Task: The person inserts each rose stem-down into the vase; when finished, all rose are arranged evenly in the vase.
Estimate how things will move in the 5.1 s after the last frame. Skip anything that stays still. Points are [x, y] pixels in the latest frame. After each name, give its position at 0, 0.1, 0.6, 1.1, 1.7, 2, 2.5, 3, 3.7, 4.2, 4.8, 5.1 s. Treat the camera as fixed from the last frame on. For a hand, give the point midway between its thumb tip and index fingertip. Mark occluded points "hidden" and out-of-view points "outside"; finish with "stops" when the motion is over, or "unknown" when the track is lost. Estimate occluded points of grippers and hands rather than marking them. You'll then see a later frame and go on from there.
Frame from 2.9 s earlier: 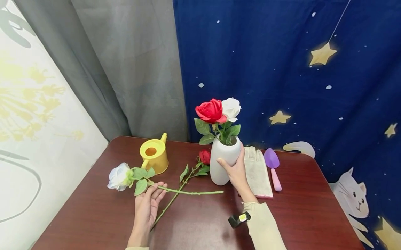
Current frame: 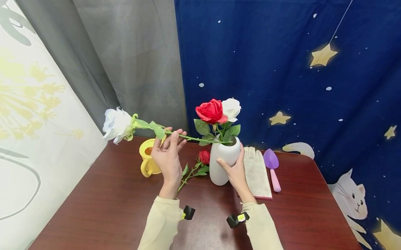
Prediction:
pale blue-white rose: [128, 125] [130, 124] [141, 126] [149, 128] [162, 124] [173, 121] [201, 124] [208, 127] [214, 129] stops
left hand: [171, 130] [173, 129] [185, 132] [192, 133] [201, 132] [209, 134] [216, 140] [213, 139] [201, 153] [170, 192] [177, 192] [177, 192]

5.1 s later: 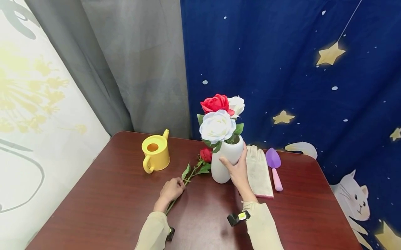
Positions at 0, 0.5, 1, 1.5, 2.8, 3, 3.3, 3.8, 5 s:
long-stemmed red rose: [202, 161] [201, 158] [168, 142] [127, 169] [119, 174] [120, 173] [117, 162] [122, 135] [143, 115]
left hand: [179, 189] [180, 188] [170, 178] [161, 174] [165, 167] [167, 163] [167, 151] [174, 136] [194, 131]

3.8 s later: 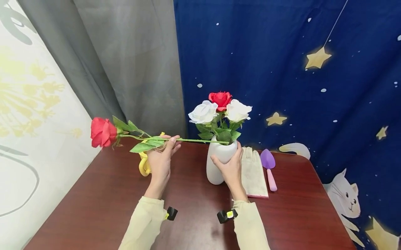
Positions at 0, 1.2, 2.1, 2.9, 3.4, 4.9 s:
long-stemmed red rose: [117, 134] [138, 115] [153, 108] [178, 105] [205, 109] [231, 121]
left hand: [169, 137] [189, 132] [197, 130] [208, 134] [213, 138] [221, 135]

